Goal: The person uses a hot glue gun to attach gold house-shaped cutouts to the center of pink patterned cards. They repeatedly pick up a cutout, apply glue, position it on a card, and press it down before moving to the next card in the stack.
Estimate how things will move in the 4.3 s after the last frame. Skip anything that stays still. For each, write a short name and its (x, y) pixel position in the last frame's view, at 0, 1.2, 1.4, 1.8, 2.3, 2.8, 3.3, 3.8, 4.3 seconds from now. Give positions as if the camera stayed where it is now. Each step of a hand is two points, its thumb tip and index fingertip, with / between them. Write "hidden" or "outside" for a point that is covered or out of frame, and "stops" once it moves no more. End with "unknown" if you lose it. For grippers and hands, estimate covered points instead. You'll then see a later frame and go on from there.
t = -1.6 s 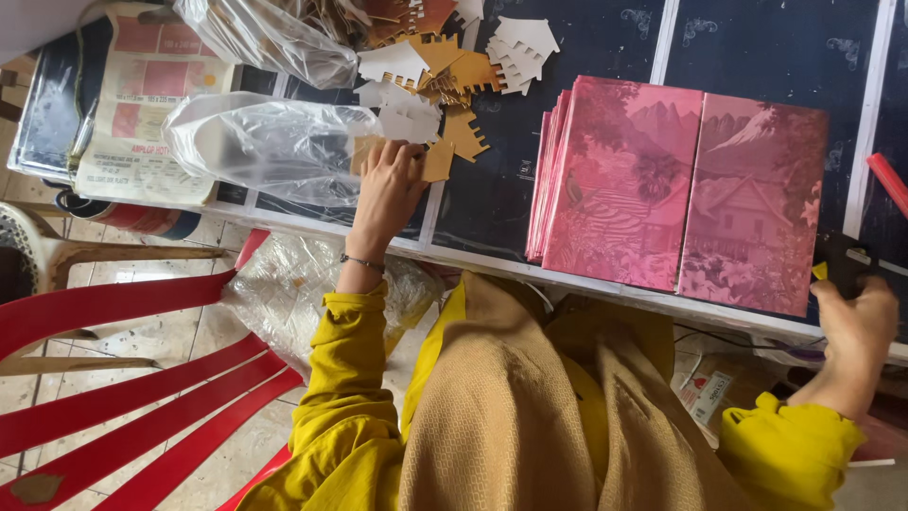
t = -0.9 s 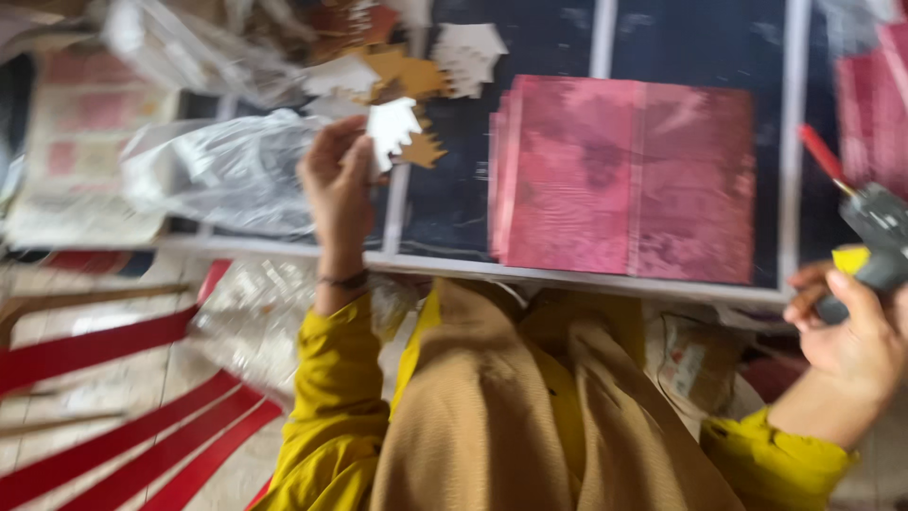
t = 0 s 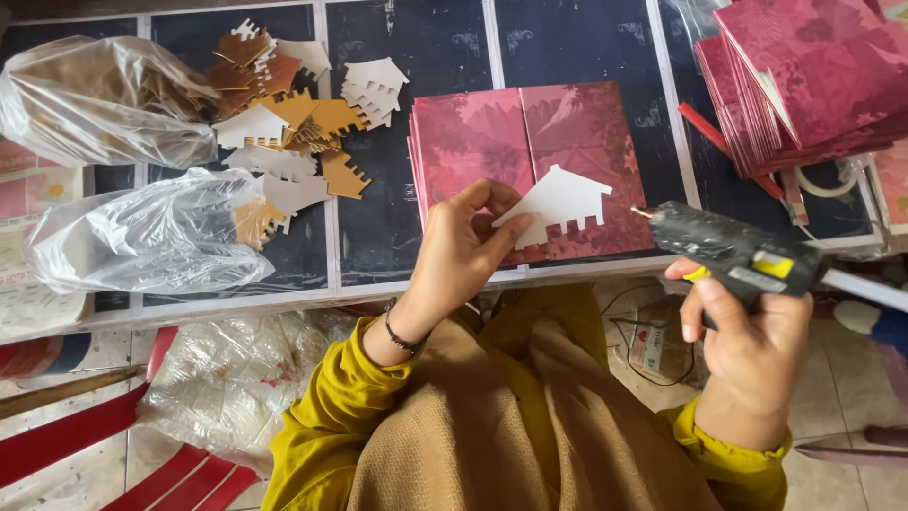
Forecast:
black hot glue gun: (738, 255) (644, 263) (649, 235) (642, 255) (656, 241) (755, 186) (685, 183) stops
gold house cutout with white back: (559, 203) (542, 199) (542, 202) (537, 196) (537, 197) (527, 173) (512, 154) (569, 150) (551, 136)
left hand: (529, 218)/(520, 212) (516, 217)/(506, 212) (516, 218)/(507, 212) (512, 215)/(501, 210) (510, 215)/(502, 208) (502, 203)/(489, 201) (522, 200)/(500, 208) (573, 240)/(570, 217) (535, 276)/(561, 243)
right hand: (710, 278)/(700, 272) (624, 282)/(633, 280) (629, 252)/(636, 262) (625, 271)/(632, 268) (637, 258)/(640, 265) (747, 205)/(747, 197) (706, 196)/(709, 191) (602, 180)/(622, 185) (585, 147)/(588, 126)

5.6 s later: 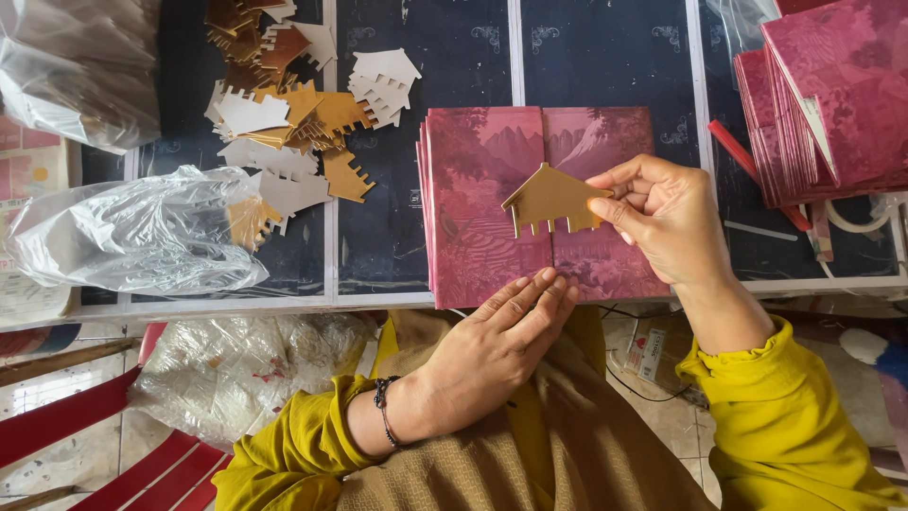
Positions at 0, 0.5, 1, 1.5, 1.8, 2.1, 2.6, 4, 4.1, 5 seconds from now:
gold house cutout with white back: (552, 199) (550, 198) (549, 199) (549, 202) (547, 203) (547, 201) (546, 203) (552, 202) (554, 206) (598, 16)
pink patterned card: (548, 206) (548, 206) (548, 206) (548, 206) (548, 206) (548, 206) (548, 206) (548, 206) (548, 206) (592, 26)
left hand: (531, 334)/(575, 297) (532, 334)/(574, 297) (539, 344)/(573, 296) (517, 230)/(514, 199) (519, 229)/(515, 201) (520, 228)/(516, 201) (521, 227)/(517, 202) (536, 294)/(539, 205) (505, 279)/(511, 213) (485, 267)/(483, 214)
right hand: (586, 207)/(590, 188) (584, 208)/(588, 192) (581, 212)/(582, 190) (579, 214)/(584, 189) (575, 209)/(584, 189) (576, 208)/(581, 186) (575, 209)/(578, 190) (591, 247)/(573, 208) (608, 245)/(628, 192) (713, 75)/(716, 68)

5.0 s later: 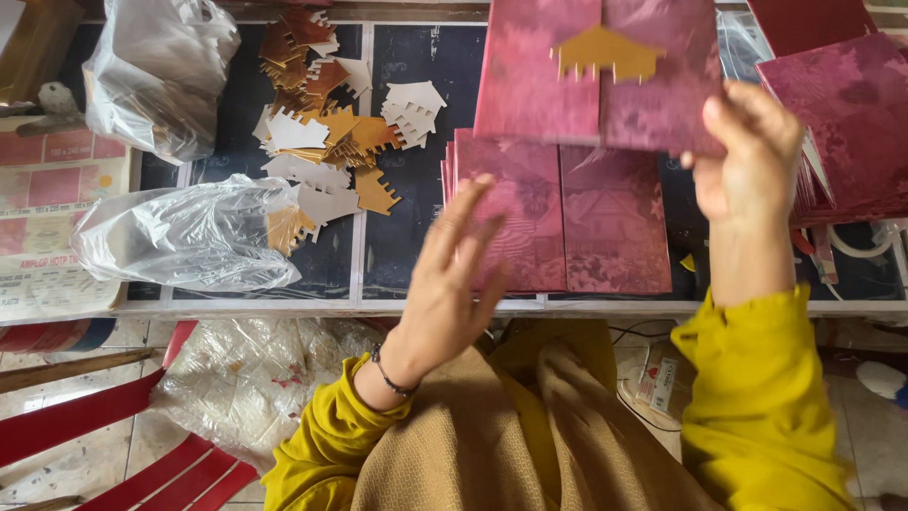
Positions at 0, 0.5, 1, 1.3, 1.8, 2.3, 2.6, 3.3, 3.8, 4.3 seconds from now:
black hot glue gun: (691, 248) (691, 248) (693, 251) (695, 252) (704, 255) (758, 260) (787, 263) (647, 302) (619, 277) (630, 275)
gold house cutout with white back: (607, 54) (545, 65) stops
gold house cutout with white back: (375, 192) (375, 192) (375, 192) (375, 192) (394, 199) (416, 213) (436, 216) (524, 229) (529, 248) (530, 238)
pink patterned card: (602, 62) (540, 73) stops
left hand: (507, 260)/(507, 211) (562, 308)/(579, 255) (388, 200)/(408, 196) (393, 224)/(366, 198) (398, 207)/(380, 195) (419, 238)/(414, 195) (416, 204)/(400, 202) (506, 245)/(503, 235) (521, 269)/(522, 249) (512, 258)/(515, 241)
right hand: (708, 104)/(711, 97) (719, 191)/(725, 178) (693, 276)/(713, 271) (689, 273)/(700, 277) (697, 283)/(719, 271) (731, 283)/(738, 286) (754, 295)/(746, 303) (628, 304)/(626, 299) (605, 280)/(604, 293) (615, 279)/(612, 299)

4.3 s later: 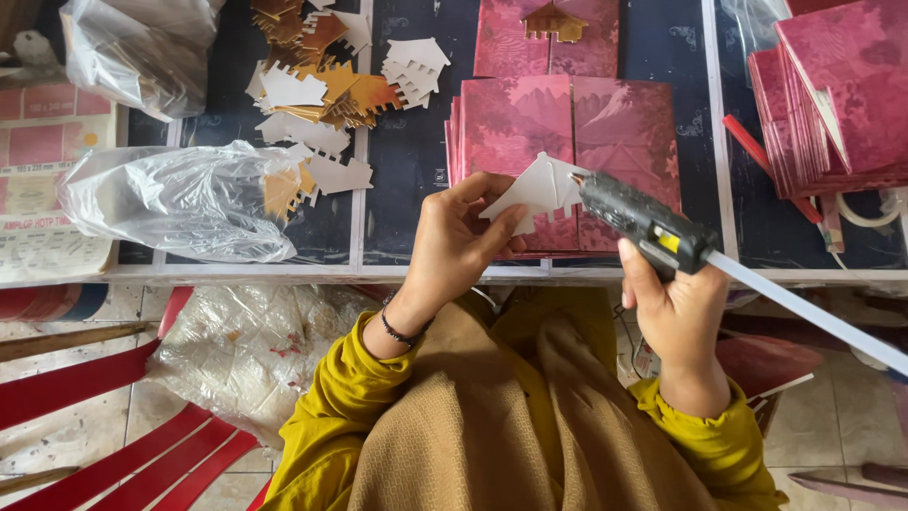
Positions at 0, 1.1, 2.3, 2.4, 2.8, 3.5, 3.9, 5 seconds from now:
black hot glue gun: (647, 224) (797, 195) hidden hidden hidden (731, 166) stops
gold house cutout with white back: (541, 190) (524, 159) (627, 115) (599, 138) (581, 154) (576, 155) (578, 155) (572, 160)
left hand: (521, 213)/(524, 195) (500, 188)/(487, 191) (589, 284)/(597, 234) (580, 279)/(594, 236) (579, 276)/(592, 239) (576, 269)/(585, 242) (541, 183)/(538, 145) (544, 181)/(537, 152)
right hand: (626, 237)/(623, 257) (776, 210)/(771, 222) (654, 147)/(663, 130) (633, 163)/(634, 142) (619, 161)/(619, 150) (611, 160)/(607, 148) (606, 160)/(601, 150) (604, 166)/(608, 154)

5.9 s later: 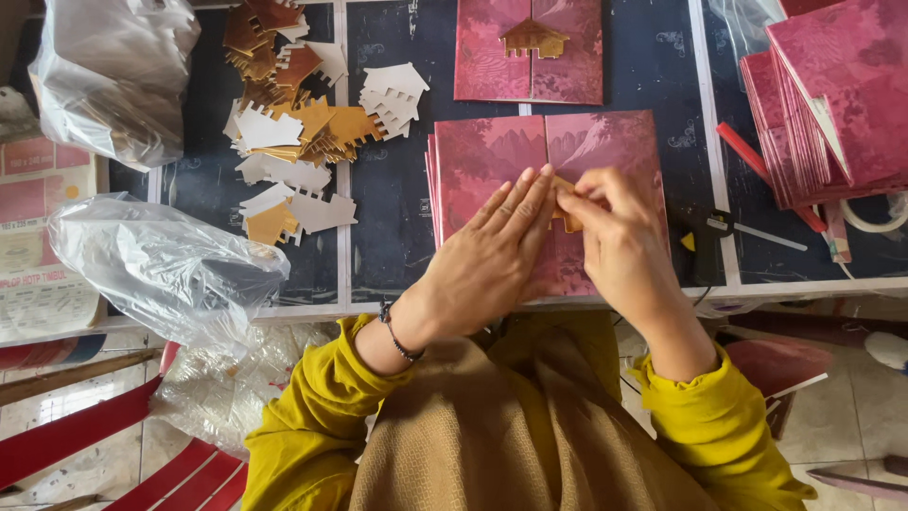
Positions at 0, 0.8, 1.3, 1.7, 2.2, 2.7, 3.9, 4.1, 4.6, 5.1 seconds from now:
black hot glue gun: (701, 231) (701, 231) (701, 231) (701, 231) (694, 231) (785, 245) (620, 299) (649, 290) (659, 280) (667, 280)
gold house cutout with white back: (563, 206) (559, 198) (568, 158) (545, 94) (519, 26) stops
gold house cutout with white back: (396, 84) (396, 84) (396, 84) (396, 84) (396, 79) (409, 79) (548, 212) (548, 211) (542, 208) (540, 206)
pink patterned card: (550, 206) (549, 203) (562, 167) (556, 28) (517, 39) stops
left hand: (558, 287)/(556, 195) (530, 253)/(535, 202) (366, 187)/(380, 179) (376, 93)/(366, 79) (403, 102)/(373, 65) (380, 93)/(384, 100) (517, 237)/(514, 223) (520, 236)/(514, 223) (512, 234)/(507, 221) (511, 233)/(507, 223)
right hand: (581, 212)/(560, 198) (637, 231)/(667, 205) (692, 213)/(686, 170) outside (682, 252)/(714, 243) (732, 258)/(745, 232) (611, 292)/(612, 290) (633, 282)/(632, 284) (635, 278)/(632, 297) (639, 281)/(636, 305)

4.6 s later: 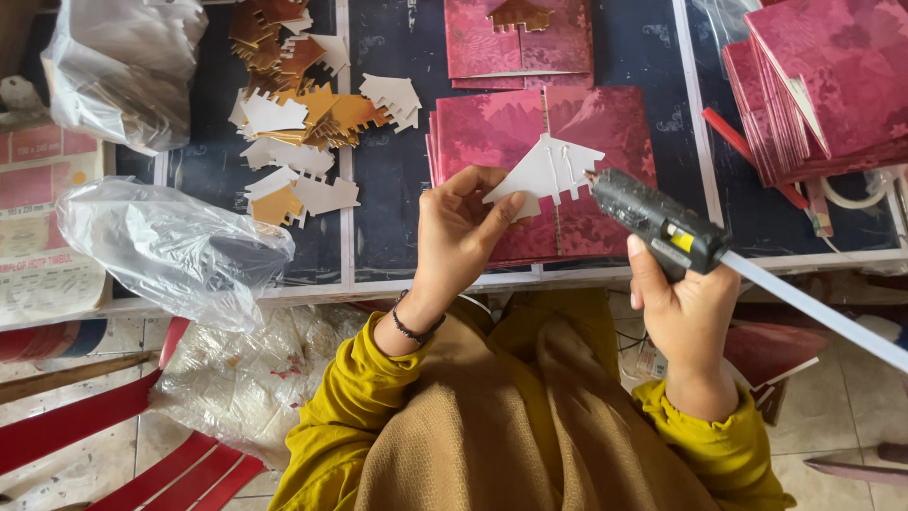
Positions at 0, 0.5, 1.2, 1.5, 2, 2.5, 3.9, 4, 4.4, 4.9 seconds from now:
black hot glue gun: (660, 223) (666, 230) (686, 202) (693, 190) stops
gold house cutout with white back: (548, 172) (546, 168) (510, 154) (584, 169) (648, 94) (562, 153) (549, 165) stops
left hand: (520, 197)/(514, 186) (519, 193)/(514, 186) (511, 196)/(488, 199) (582, 213)/(558, 216) (579, 256)/(584, 236) (567, 272)/(569, 243) (524, 196)/(519, 163) (523, 196)/(519, 163) (522, 197)/(519, 165) (535, 203)/(548, 160)
right hand: (636, 236)/(633, 254) (640, 240)/(637, 264) (694, 211)/(700, 233) (576, 266)/(615, 226) (666, 135)/(674, 136) (597, 154)/(598, 148) (569, 172)/(577, 161) (569, 173)/(578, 161) (570, 174)/(580, 162) (575, 168)/(568, 143)

